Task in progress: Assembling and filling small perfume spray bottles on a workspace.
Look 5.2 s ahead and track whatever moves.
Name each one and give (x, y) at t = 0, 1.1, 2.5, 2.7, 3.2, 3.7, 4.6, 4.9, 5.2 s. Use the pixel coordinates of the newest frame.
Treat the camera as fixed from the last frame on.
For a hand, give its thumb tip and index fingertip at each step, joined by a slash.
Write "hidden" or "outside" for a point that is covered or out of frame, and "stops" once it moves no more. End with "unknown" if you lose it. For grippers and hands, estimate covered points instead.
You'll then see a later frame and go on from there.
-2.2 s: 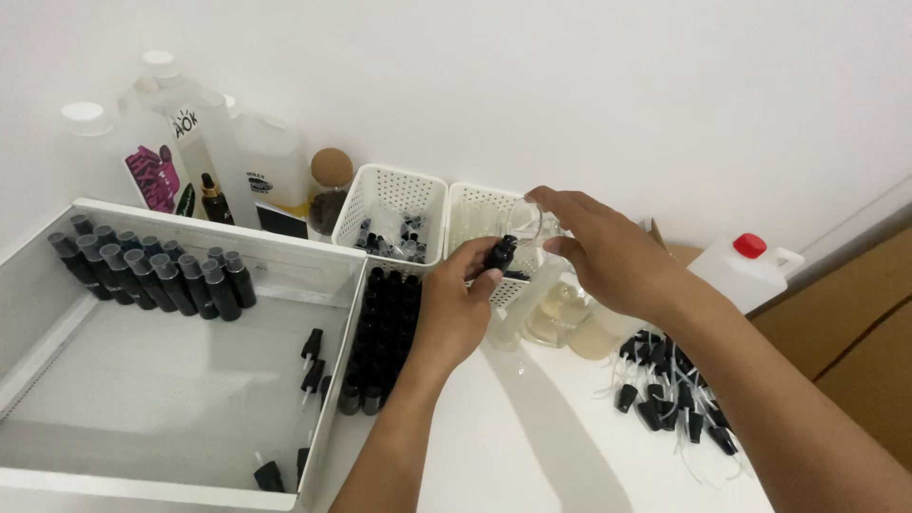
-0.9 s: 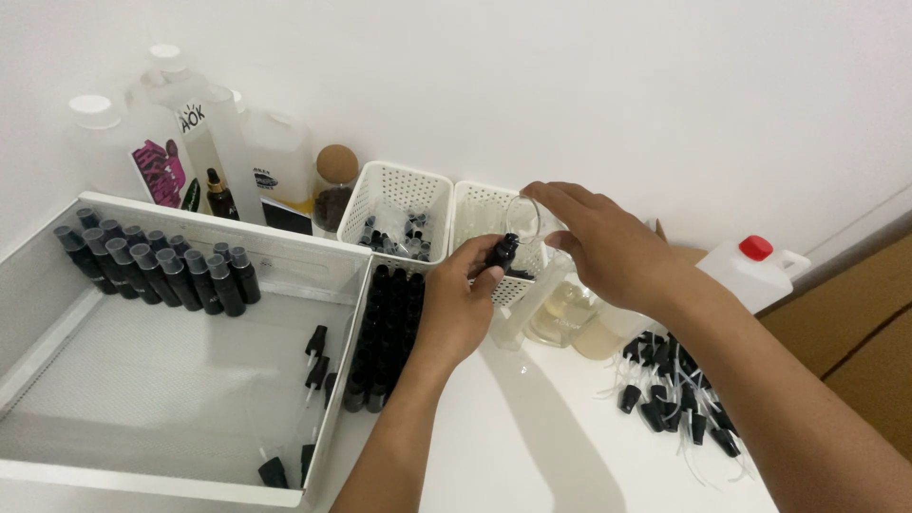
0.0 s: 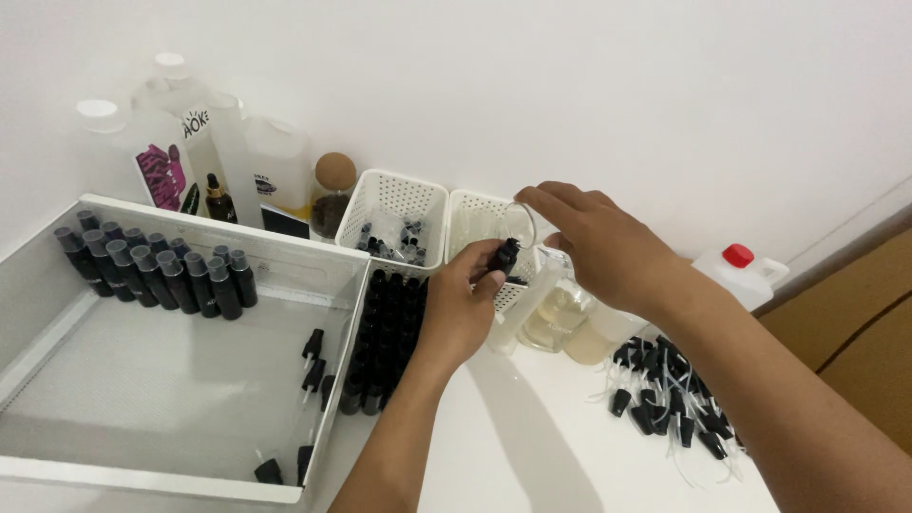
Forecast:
small black spray bottle: (502, 261) (486, 249) (459, 242) (462, 242) (476, 246) (486, 252) (480, 257) (487, 262) (508, 268)
small clear glass beaker: (530, 228) (637, 274) (601, 438) stops
black spray pump with dip tube: hidden hidden (718, 422) (742, 394) (709, 329) (637, 265) (627, 270) (609, 268) (568, 251)
left hand: (499, 272)/(505, 239) (486, 261)/(487, 228) (462, 254)/(452, 220) (465, 255)/(456, 220) (479, 261)/(476, 228) (489, 265)/(489, 234) (485, 267)/(487, 237) (494, 273)/(498, 241) (518, 272)/(527, 246)
right hand: (557, 241)/(522, 197) (596, 297)/(659, 240) (717, 426)/(720, 409) (741, 405)/(747, 382) (702, 327)/(708, 310) (629, 267)/(617, 257) (645, 263)/(602, 262) (608, 268)/(587, 262) (565, 263)/(556, 238)

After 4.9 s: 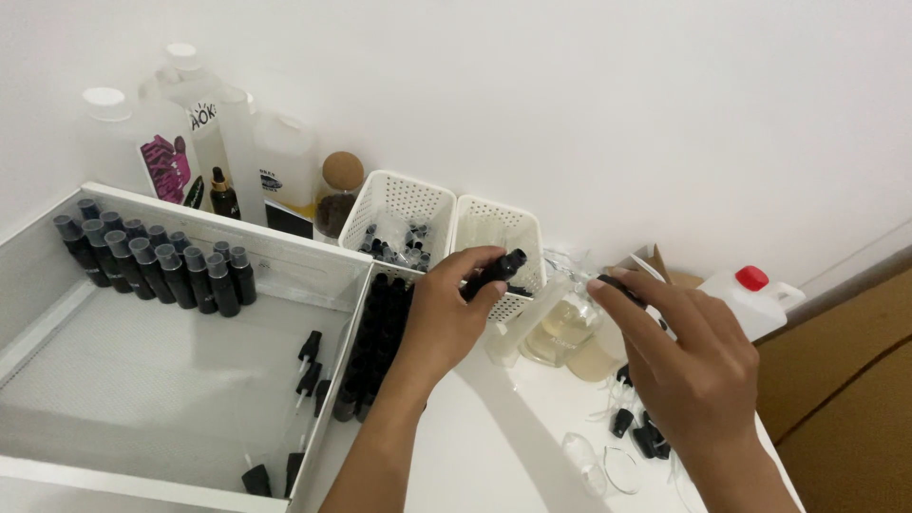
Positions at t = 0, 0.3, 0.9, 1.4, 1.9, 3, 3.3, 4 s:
small black spray bottle: (492, 274) (514, 282) (498, 276) (480, 270) (485, 278) (510, 271) (509, 295) (501, 262)
black spray pump with dip tube: (621, 289) (578, 268) (545, 252) (523, 241) (530, 238) (530, 226) (529, 240) (511, 226)
left hand: (498, 286)/(505, 252) (524, 287)/(535, 260) (514, 278)/(510, 246) (502, 254)/(501, 245) (513, 253)/(518, 244) (502, 251)/(516, 248) (509, 269)/(529, 278) (515, 283)/(502, 232)
right hand: (620, 289)/(598, 282) (574, 280)/(566, 254) (521, 231)/(543, 290) (508, 239)/(502, 239) (516, 238)/(532, 245) (505, 230)/(503, 235) (525, 245)/(479, 244) (506, 238)/(484, 249)

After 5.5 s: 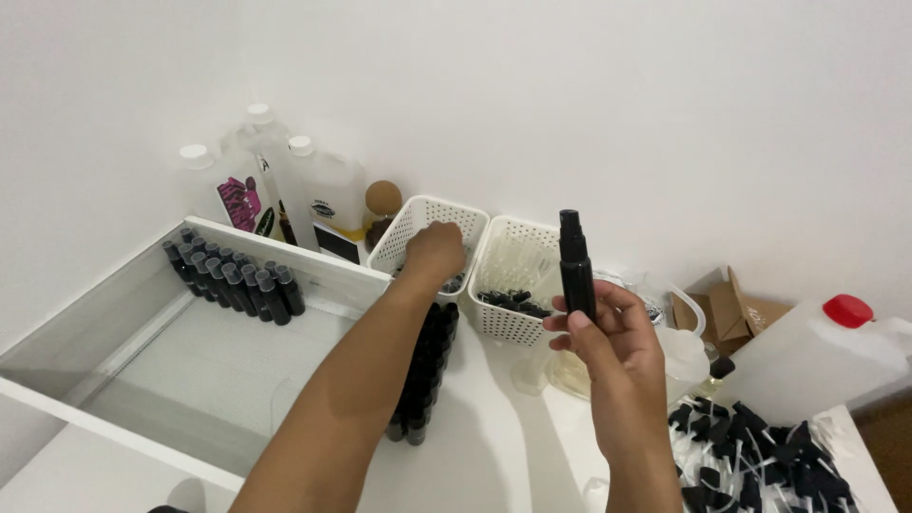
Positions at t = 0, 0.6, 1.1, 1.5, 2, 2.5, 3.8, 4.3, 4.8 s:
small black spray bottle: (579, 289) (583, 288) (536, 296) (526, 293) (515, 294) (479, 293) (315, 305) (304, 304) (309, 300)
black spray pump with dip tube: (571, 232) (569, 234) (515, 248) (504, 248) (514, 248) (474, 255) hidden hidden hidden
small clear plastic cap: hidden hidden (448, 189) (473, 203) (513, 235) (473, 246) hidden hidden hidden
left hand: (447, 255)/(451, 255) (438, 264)/(441, 263) (450, 193)/(446, 180) (472, 209)/(471, 189) (509, 213)/(518, 216) (471, 229)/(506, 236) (314, 305)/(318, 287) (289, 296)/(299, 287) (299, 293)/(303, 285)
right hand: (579, 318)/(587, 287) (587, 317)/(591, 287) (539, 320)/(544, 294) (532, 321)/(537, 295) (511, 323)/(539, 299) (528, 324)/(568, 293) (542, 325)/(544, 306) (540, 325)/(541, 307) (537, 326)/(536, 308)

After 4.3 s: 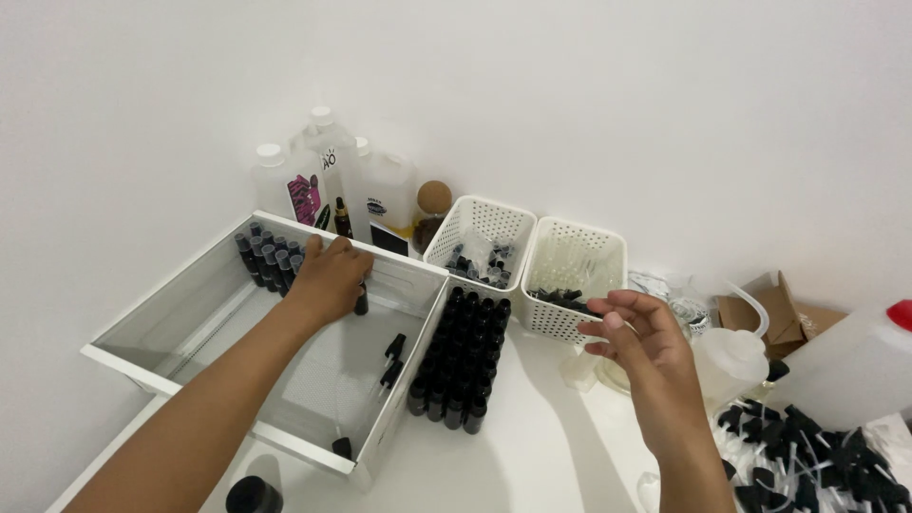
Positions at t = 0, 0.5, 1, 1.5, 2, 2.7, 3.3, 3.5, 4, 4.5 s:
glass bottle of pale yellow liquid: (614, 373) (614, 373) (614, 373) (614, 373) (614, 373) (626, 342) (614, 369) (622, 359) (599, 338) (579, 318)
left hand: (348, 288)/(357, 280) (357, 286)/(361, 278) (353, 279)/(368, 262) (596, 407)/(582, 368) (574, 386)/(570, 372) (565, 390)/(564, 365) (573, 397)/(566, 370) stops
right hand: (612, 317)/(610, 300) (609, 318)/(605, 301) (633, 314)/(626, 299) (725, 317)/(709, 318) (672, 349)/(724, 312) (624, 379)/(688, 356) (611, 407)/(688, 374) (634, 403)/(733, 377) (644, 390)/(682, 324) (650, 396)/(654, 324)

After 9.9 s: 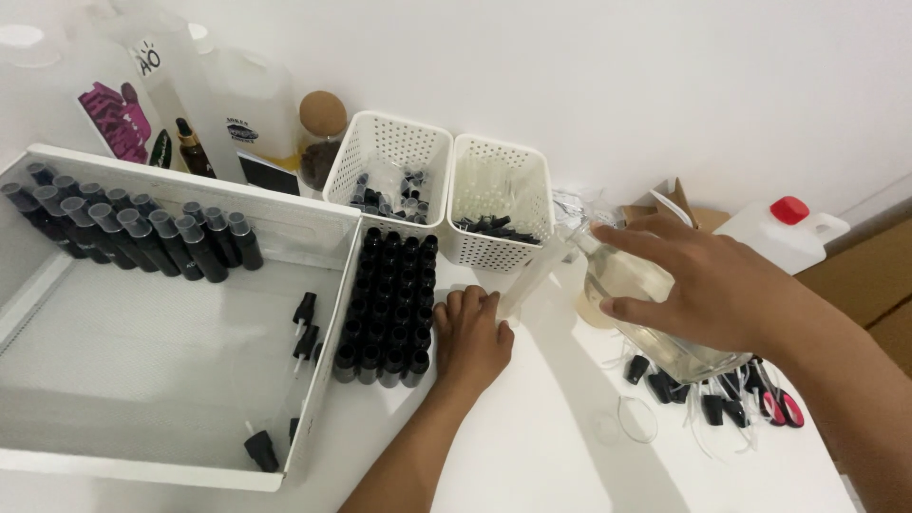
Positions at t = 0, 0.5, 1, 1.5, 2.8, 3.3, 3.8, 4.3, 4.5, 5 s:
glass bottle of pale yellow liquid: (653, 306) (649, 306) (608, 314) (568, 291) (569, 278) stops
plastic squeeze wash bottle with bent spout: (604, 298) (604, 298) (604, 298) (604, 298) (671, 294) (659, 330) (654, 327) (672, 328) (693, 321) (694, 321)
right hand: (614, 312)/(596, 230) (612, 312)/(598, 230) (588, 313)/(626, 255) (566, 300)/(609, 254) (635, 295)/(703, 285) (639, 347)/(678, 287) (635, 345)/(676, 294) (652, 341)/(696, 287) (672, 339)/(721, 285) (671, 338)/(720, 282)

